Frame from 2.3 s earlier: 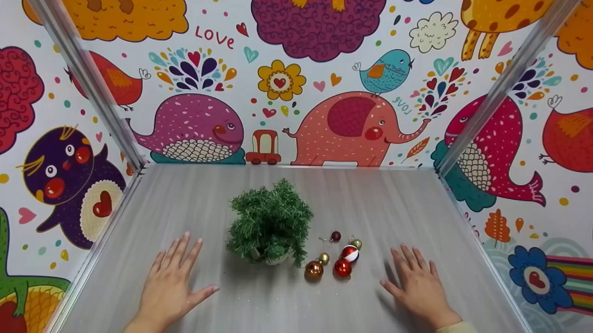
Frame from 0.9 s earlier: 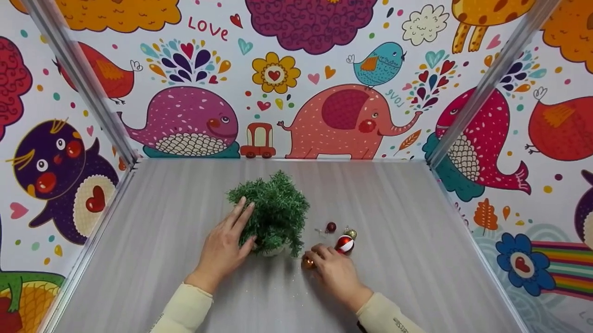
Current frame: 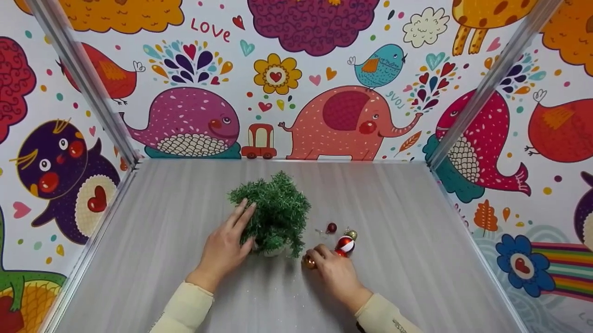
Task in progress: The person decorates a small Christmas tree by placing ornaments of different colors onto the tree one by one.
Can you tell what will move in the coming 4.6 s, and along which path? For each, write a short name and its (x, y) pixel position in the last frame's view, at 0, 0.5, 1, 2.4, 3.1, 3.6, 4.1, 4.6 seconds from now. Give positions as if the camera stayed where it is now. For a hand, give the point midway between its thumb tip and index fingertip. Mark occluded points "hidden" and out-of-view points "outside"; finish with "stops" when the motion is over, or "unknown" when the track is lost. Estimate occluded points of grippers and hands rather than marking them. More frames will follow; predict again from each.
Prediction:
large copper-gold ball ornament: (309, 263) (314, 258) (314, 257) (300, 257) (294, 259) (286, 261) (277, 264) (284, 255)
left hand: (253, 225) (253, 225) (253, 224) (266, 249) (274, 256) (277, 254) (280, 255) (276, 248)
right hand: (314, 263) (313, 263) (313, 263) (301, 261) (296, 263) (290, 262) (282, 258) (288, 246)

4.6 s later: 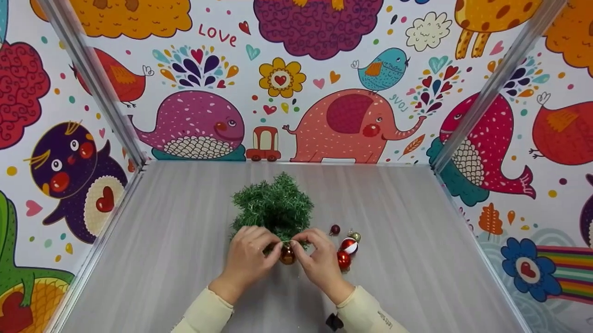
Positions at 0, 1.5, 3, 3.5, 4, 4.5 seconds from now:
large copper-gold ball ornament: (287, 255) (285, 259) (285, 258) (285, 258) (270, 263) (264, 262)
left hand: (280, 248) (278, 239) (274, 229) (274, 229) (263, 230) (259, 233)
right hand: (292, 246) (297, 253) (339, 264) stops

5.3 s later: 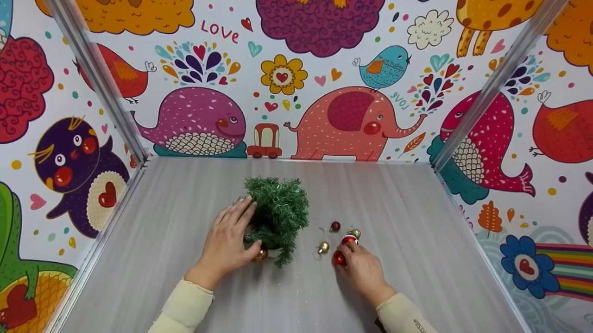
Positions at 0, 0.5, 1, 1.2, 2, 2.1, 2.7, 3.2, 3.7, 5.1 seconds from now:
shiny red ball ornament: (340, 257) (340, 257) (339, 256) (335, 254) (311, 249) (308, 250) (299, 251) (299, 251) (297, 258) (287, 257)
left hand: (258, 225) (255, 226) (255, 225) (256, 226) (268, 235) (271, 243) (283, 261) (284, 254) (278, 251) (281, 244)
right hand: (339, 261) (339, 263) (336, 262) (331, 259) (312, 253) (310, 253) (302, 254) (302, 255) (300, 259) (295, 246)

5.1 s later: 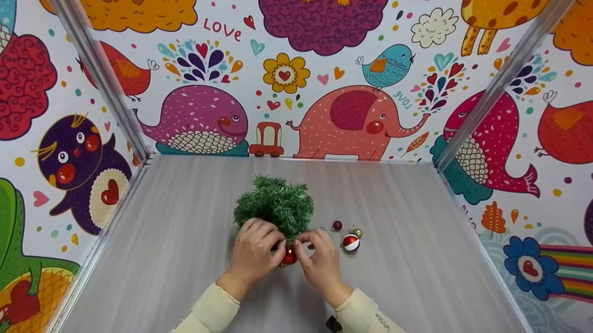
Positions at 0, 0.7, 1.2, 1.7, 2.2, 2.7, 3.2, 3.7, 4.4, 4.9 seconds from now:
shiny red ball ornament: (288, 256) (289, 260) (291, 260) (292, 259) (292, 259) (292, 259) (292, 259) (288, 260) (274, 263) (266, 264)
left hand: (282, 244) (281, 244) (281, 244) (292, 234) (292, 233) (290, 234) (290, 234) (287, 234) (273, 236) (266, 237)
right hand: (296, 245) (295, 249) (297, 249) (307, 254) (343, 249) (353, 249) stops

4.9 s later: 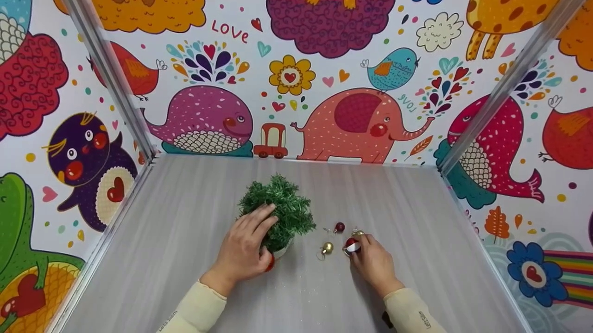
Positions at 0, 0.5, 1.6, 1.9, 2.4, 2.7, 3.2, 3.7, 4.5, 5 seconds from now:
red and white ball ornament: (352, 245) (352, 245) (352, 246) (351, 243) (336, 240) (323, 244) (304, 244) (302, 246) (279, 259) (279, 264)
left hand: (270, 236) (274, 235) (265, 232) (266, 231) (268, 231) (271, 234) (282, 249) (279, 247) stops
right hand: (354, 249) (354, 249) (353, 250) (351, 247) (335, 246) (323, 249) (305, 249) (302, 251) (291, 254) (284, 251)

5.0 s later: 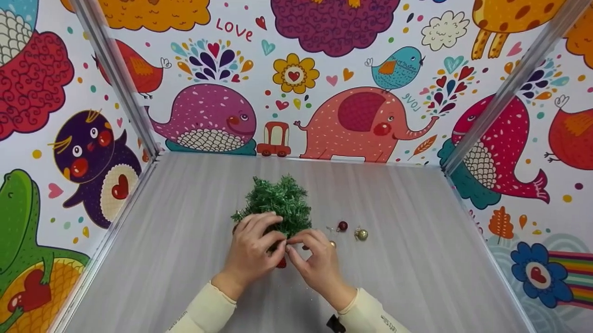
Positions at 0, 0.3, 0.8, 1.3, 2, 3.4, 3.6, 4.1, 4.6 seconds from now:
red and white ball ornament: (282, 262) (283, 257) (286, 249) stops
left hand: (283, 243) (284, 244) (278, 238) (279, 235) (278, 236) (282, 232) stops
right hand: (287, 249) (287, 248) (290, 238) (290, 237) (289, 240) (363, 242) stops

